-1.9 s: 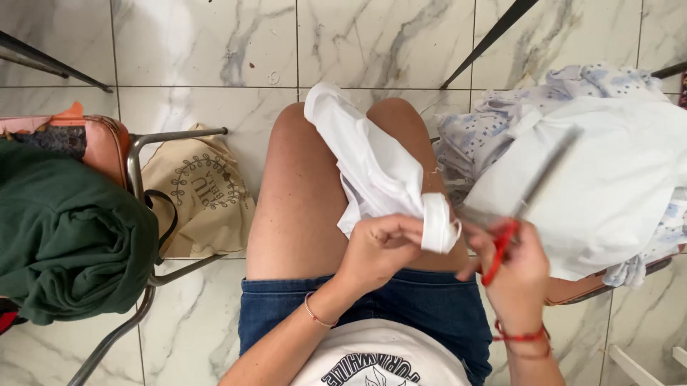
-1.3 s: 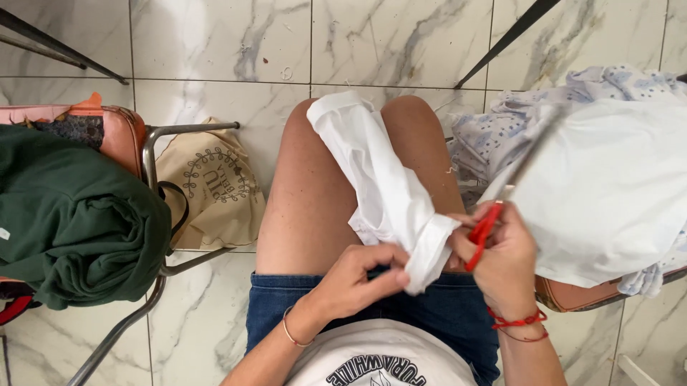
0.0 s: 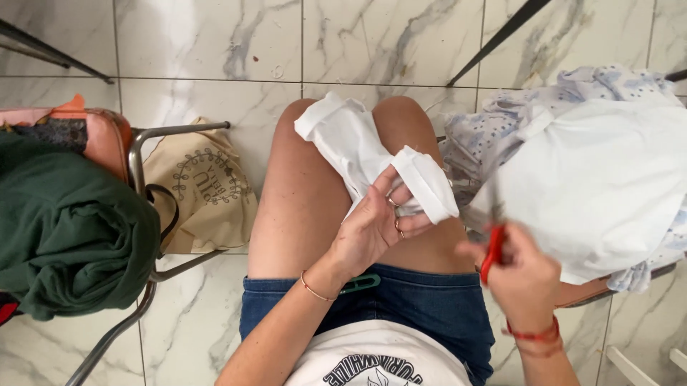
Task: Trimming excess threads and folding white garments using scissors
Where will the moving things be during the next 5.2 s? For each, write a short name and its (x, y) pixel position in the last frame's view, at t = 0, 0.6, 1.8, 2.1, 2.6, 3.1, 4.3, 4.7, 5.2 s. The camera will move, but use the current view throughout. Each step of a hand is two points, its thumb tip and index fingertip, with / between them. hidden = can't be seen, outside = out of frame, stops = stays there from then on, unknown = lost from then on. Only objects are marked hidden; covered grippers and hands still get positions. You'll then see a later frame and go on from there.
small white T-shirt: (370, 163) (368, 163) (367, 167) (366, 168) (367, 167) (367, 167) (356, 178) (357, 179) (356, 189)
red-handled scissors: (496, 227) (482, 258) (476, 245) (478, 253) (476, 240) (484, 249) (385, 309) stops
left hand: (373, 187)/(410, 158) (372, 194)/(415, 154) (395, 209)/(430, 161) (393, 213)/(423, 159) (402, 223)/(428, 161) (398, 213)/(418, 159) (333, 200)/(340, 223) (336, 200)/(362, 214) (347, 262)/(367, 216)
right hand: (457, 254)/(482, 235) (461, 287)/(496, 262) (449, 276)/(489, 254) (454, 284)/(492, 260) (451, 269)/(490, 254) (456, 277)/(485, 259) (501, 128)/(504, 121) (409, 192)/(387, 188) (406, 240)/(380, 212)

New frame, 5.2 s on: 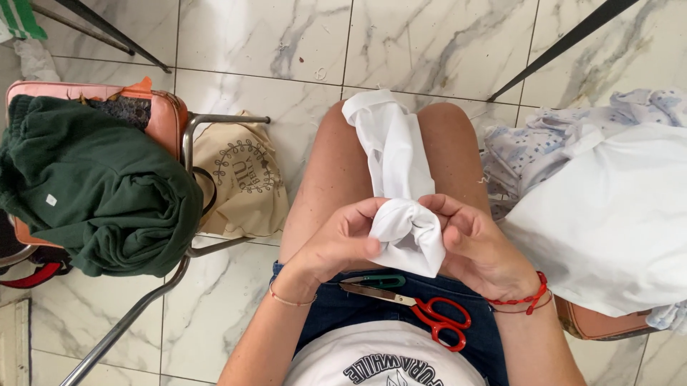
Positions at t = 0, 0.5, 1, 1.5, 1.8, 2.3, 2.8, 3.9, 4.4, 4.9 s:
small white T-shirt: (399, 182) (399, 177) (402, 175) (403, 171) (407, 171) (405, 172) (401, 172) (403, 171) (410, 171) (413, 166)
green thread snips: (375, 281) (375, 281) (375, 281) (417, 270) (443, 263) (486, 251) (476, 241) (467, 250) (562, 233) (498, 258)
left hand: (385, 249)/(406, 211) (413, 202)/(417, 216) (418, 201)/(416, 212) (412, 190)/(407, 191) (428, 212)/(418, 207) (440, 210)/(420, 213) (439, 207)/(428, 206) (447, 208)/(430, 210) (437, 195)/(422, 202) (435, 186)/(417, 193)
right hand: (445, 236)/(418, 209) (433, 223)/(436, 197) (441, 216)/(439, 218) (369, 279)/(370, 277) (390, 278)/(377, 279) (470, 257)/(477, 231) (456, 240)/(467, 224) (443, 238)/(446, 224) (532, 211)/(536, 219) (504, 242)/(476, 237)

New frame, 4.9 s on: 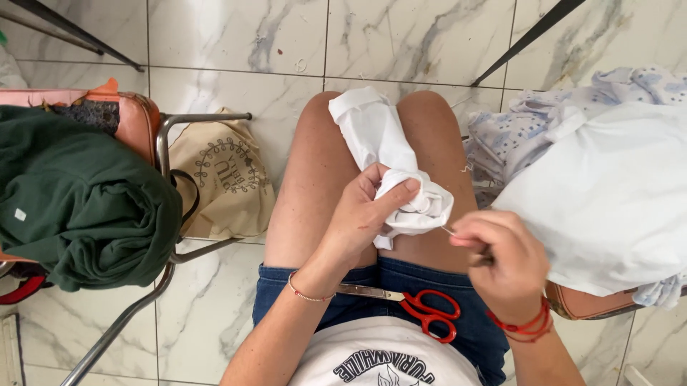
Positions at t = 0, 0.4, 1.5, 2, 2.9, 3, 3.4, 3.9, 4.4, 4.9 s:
small white T-shirt: (391, 163) (388, 164) (365, 184) (313, 146) (382, 212) (382, 212) (388, 207) (402, 165) (387, 208) (386, 207)
green thread snips: (481, 253) (681, 153) (456, 134) (511, 89) (544, 200) (505, 245) (508, 279) (582, 307) (492, 333) (524, 267)
left hand: (414, 183)/(397, 191) (414, 184)/(398, 191) (340, 272)/(339, 266) (148, 222)/(149, 265) (269, 205)/(281, 201) (297, 246)/(308, 243) (299, 294)/(290, 291) (248, 264)/(247, 289) (282, 309)/(269, 324) (331, 275)/(311, 275)
right hand: (486, 236)/(457, 234) (668, 120)/(649, 130) (439, 126)/(425, 115) (461, 83)/outside (507, 193)/(533, 166) (482, 242)/(483, 230) (487, 281)/(483, 266) (552, 272)/(573, 278) (484, 333)/(475, 318) (523, 232)/(498, 253)

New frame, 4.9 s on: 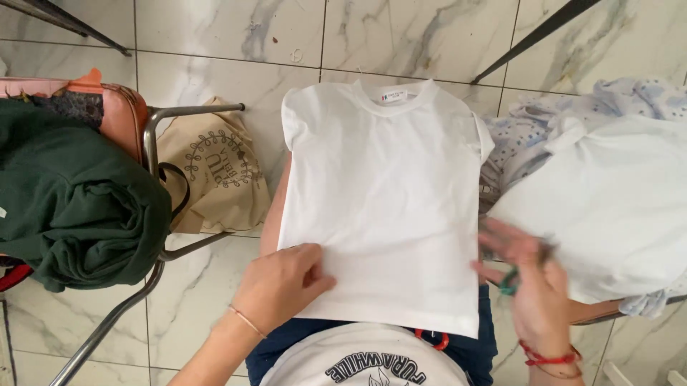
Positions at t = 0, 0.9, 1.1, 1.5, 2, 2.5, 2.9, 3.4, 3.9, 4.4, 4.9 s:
small white T-shirt: (382, 206) (381, 198) (380, 199) (381, 188) (570, 101) outside (637, 207) (645, 209) (649, 206) (671, 213) (630, 215)
green thread snips: (521, 273) (492, 108) (471, 104) (548, 123) (606, 202) (664, 280) outside outside (681, 318) outside outside
left hand: (324, 274)/(304, 274) (296, 89)/(282, 92) (295, 87)/(288, 88) (258, 76)/(254, 90) outside (522, 227)/(546, 224) (501, 224)/(501, 201) (507, 186)/(514, 197) (504, 196)/(498, 194) (494, 190)/(488, 191) (490, 187)/(486, 188)
right hand: (521, 236)/(494, 256) (455, 120)/(471, 112) (466, 117)/(478, 129) (542, 100)/(544, 110) unknown

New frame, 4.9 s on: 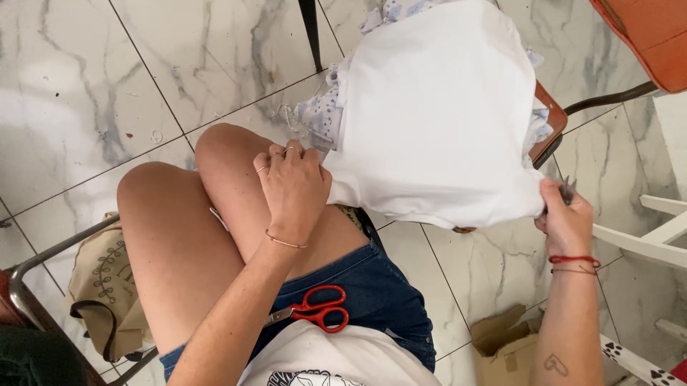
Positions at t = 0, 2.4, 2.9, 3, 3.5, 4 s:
small white T-shirt: (435, 123) hidden hidden hidden hidden (379, 142)
green thread snips: (567, 192) hidden outside stops
left hand: (311, 169)/(309, 171) outside unknown

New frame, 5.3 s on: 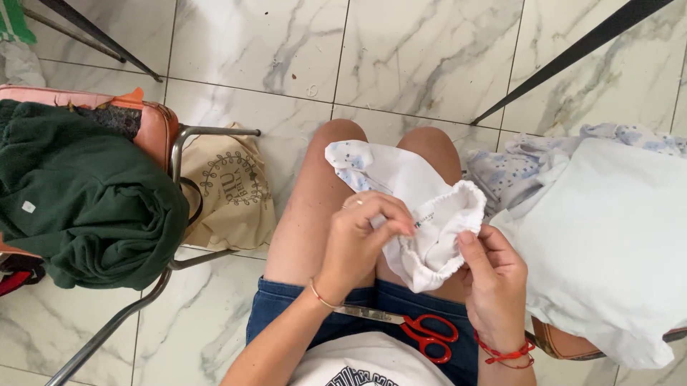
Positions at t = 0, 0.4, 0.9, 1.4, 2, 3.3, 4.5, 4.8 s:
white baby pants with blue-patterned feet: (416, 209) (407, 200) (329, 82) outside outside (365, 205) (356, 212) (384, 224)
bunch of white baby garments: hidden hidden hidden outside hidden (59, 207) stops
left hand: (415, 221)/(409, 234) (341, 177)/(338, 157) outside outside unknown
right hand: (464, 235)/(459, 230) (448, 231)/(443, 227) (358, 39)/(350, 54) outside outside (462, 223)/(447, 203) (397, 237)/(412, 217) (415, 285)/(441, 225)

